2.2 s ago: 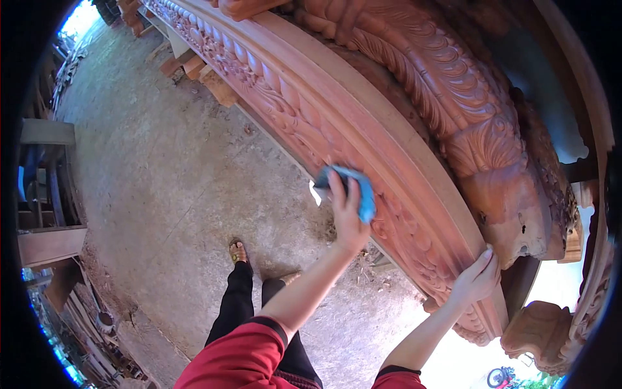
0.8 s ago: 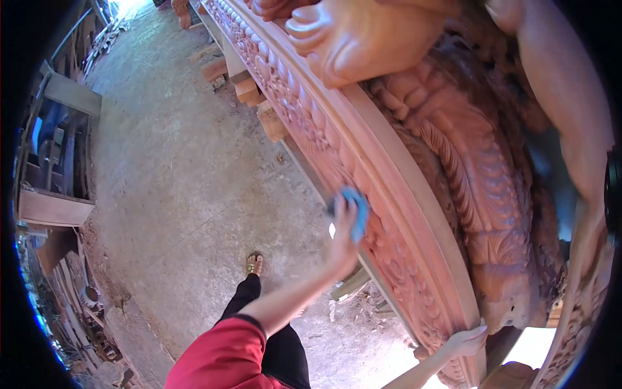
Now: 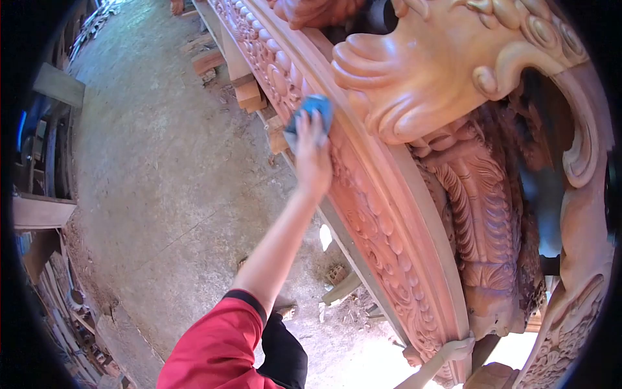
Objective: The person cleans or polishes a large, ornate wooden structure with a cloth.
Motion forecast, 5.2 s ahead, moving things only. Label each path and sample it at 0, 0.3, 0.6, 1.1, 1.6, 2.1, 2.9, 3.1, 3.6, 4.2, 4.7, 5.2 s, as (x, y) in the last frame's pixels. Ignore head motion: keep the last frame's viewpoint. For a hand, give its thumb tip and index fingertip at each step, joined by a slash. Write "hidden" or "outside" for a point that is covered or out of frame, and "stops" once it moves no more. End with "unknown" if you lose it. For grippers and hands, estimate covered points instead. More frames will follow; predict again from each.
blue and grey folded sanding cloth: (311, 119) (381, 203) (324, 131) (436, 228) (457, 277) (454, 294) (451, 253) (413, 162) (450, 252) (427, 224) (359, 122) (376, 143)
left hand: (331, 145)/(328, 122) (369, 211)/(389, 196) (340, 165)/(355, 145) (418, 238)/(437, 225) (437, 282)/(450, 269) (439, 294)/(455, 280) (444, 269)/(445, 250) (417, 187)/(407, 165) (437, 264)/(451, 249) (412, 232)/(431, 211) (362, 163)/(367, 119) (377, 167)/(386, 127)

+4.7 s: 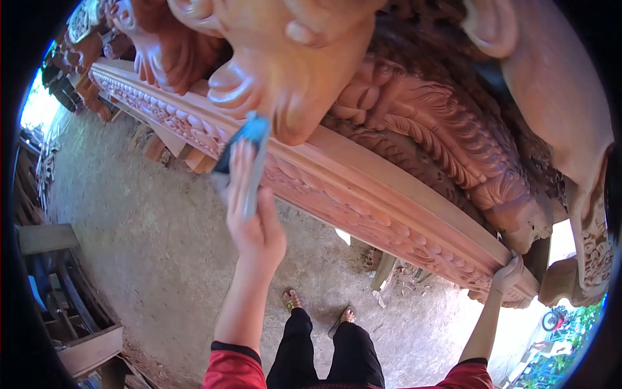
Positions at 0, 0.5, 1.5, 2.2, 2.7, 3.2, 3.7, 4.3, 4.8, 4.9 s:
blue and grey folded sanding cloth: (245, 156) (281, 155) (253, 36) hidden hidden (176, 42) (181, 48) (171, 95) (188, 88) (188, 91)
left hand: (269, 186)/(252, 146) (296, 174)/(280, 135) (316, 40)/(268, 0) unknown
right hand: (516, 258)/(514, 251) (516, 257)/(514, 251) (514, 255)/(511, 251) (516, 256)/(514, 253) (514, 255)/(512, 252) (514, 254)/(513, 250) (514, 253)/(513, 251) (510, 253)/(511, 247) (470, 224)/(470, 224) (469, 223)/(468, 221)

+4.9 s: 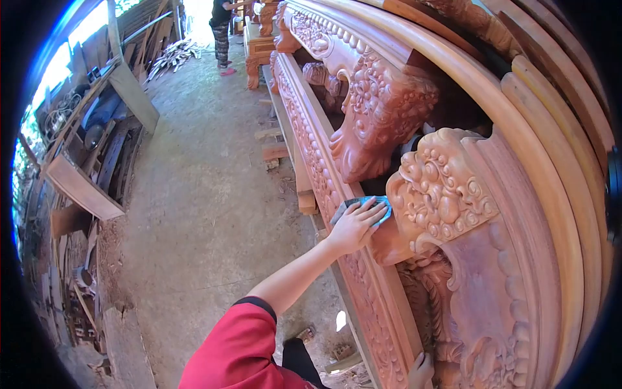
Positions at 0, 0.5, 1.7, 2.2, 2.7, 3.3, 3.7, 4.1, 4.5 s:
blue and grey folded sanding cloth: (363, 211) (360, 210) (325, 239) (344, 308) (325, 250) (591, 238) hidden hidden hidden
left hand: (373, 229)/(387, 209) (365, 222)/(369, 204) (322, 243)/(327, 243) (334, 303)/(331, 301) (289, 230)/(298, 217) (296, 145)/(300, 151) (406, 66)/(416, 53) (489, 97)/(491, 71) (490, 83)/(484, 75)
right hand: (421, 353)/(422, 354) (421, 354)/(421, 357) (422, 352)/(422, 356) (367, 334)/(384, 323) (330, 271)/(339, 268) (559, 260)/(576, 229) unknown

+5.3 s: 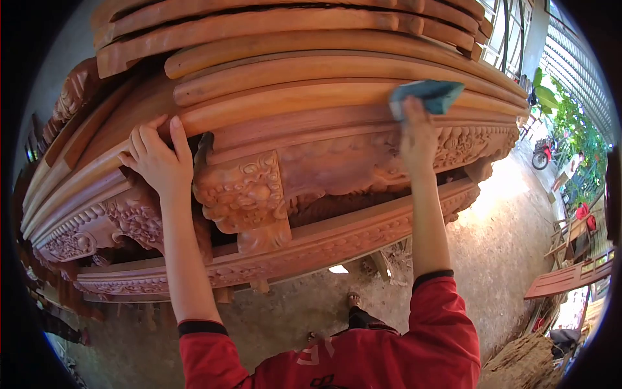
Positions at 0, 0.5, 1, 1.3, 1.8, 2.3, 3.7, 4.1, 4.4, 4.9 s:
blue and grey folded sanding cloth: (426, 99) (451, 167) (380, 203) (399, 199) (440, 190) (426, 194) (389, 208) (384, 257) (363, 260) (184, 319)
left hand: (174, 119)/(162, 118) (176, 125)/(163, 117) (196, 172)/(160, 165) (340, 230)/(321, 210) (345, 206)/(329, 203) (343, 211)/(329, 210) (379, 221)/(365, 203) (392, 262)/(380, 261) (367, 262)/(358, 256) (184, 319)/(174, 309)
right hand: (410, 123)/(410, 102) (431, 179)/(437, 161) (376, 215)/(372, 204) (395, 211)/(391, 203) (426, 202)/(425, 191) (413, 203)/(412, 194) (396, 219)/(392, 214) (393, 250)/(388, 249) (375, 237)/(368, 236) (323, 220)/(315, 212)

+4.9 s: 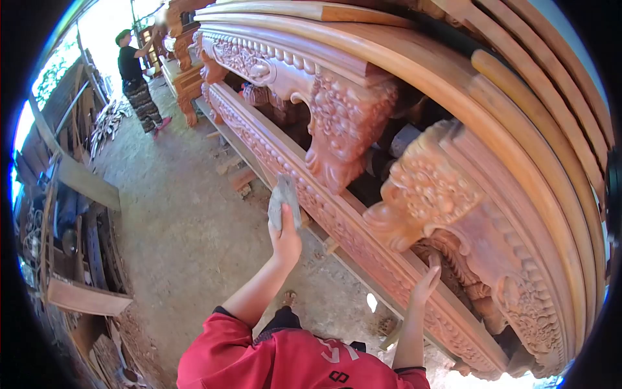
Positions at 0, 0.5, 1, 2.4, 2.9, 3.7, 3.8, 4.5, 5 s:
blue and grey folded sanding cloth: (284, 202) (333, 134) (338, 129) (319, 72) (328, 81) (328, 96) (329, 93) (290, 58) (373, 35)
left hand: (286, 203)/(284, 188) (348, 144)/(349, 117) (351, 137)/(353, 111) (318, 82)/(330, 64) (323, 94)/(339, 77) (327, 104)/(337, 83) (328, 102)/(338, 82) (300, 63)/(302, 46) (401, 53)/(396, 41)
right hand: (436, 268)/(435, 256) (414, 237)/(430, 235) (409, 234)/(434, 238) (413, 235)/(433, 243) (413, 236)/(432, 242) (413, 236)/(432, 239) (412, 237)/(433, 241) (411, 235)/(432, 237) (411, 233)/(432, 233)

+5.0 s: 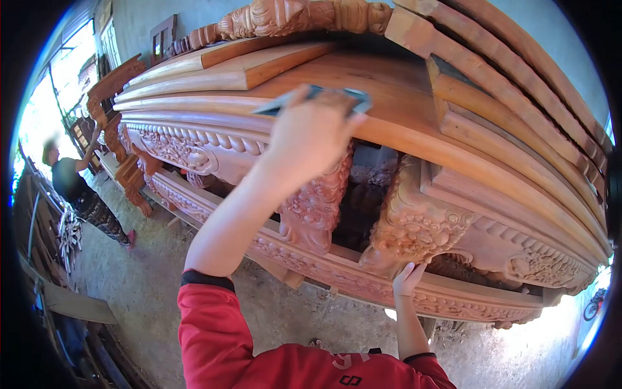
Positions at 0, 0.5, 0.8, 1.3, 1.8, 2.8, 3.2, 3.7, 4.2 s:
blue and grey folded sanding cloth: (321, 101) (351, 106) (310, 91) (357, 117) (450, 151) (500, 319) (504, 313) (512, 318) (508, 320)
left hand: (361, 117)/(347, 98) (375, 127)/(357, 118) (343, 109)/(338, 93) (387, 135)/(380, 108) (467, 173)/(473, 145) (480, 304)/(477, 295) (481, 292)/(482, 280) (481, 285)/(472, 283) (478, 286)/(470, 285)
right hand: (411, 262)/(429, 252) (411, 263)/(425, 252) (412, 262)/(420, 252) (407, 263)/(420, 251) (432, 299)/(449, 281) (499, 322)/(496, 322) (499, 310)/(506, 308) (510, 311)/(516, 311) (506, 316)/(511, 317)

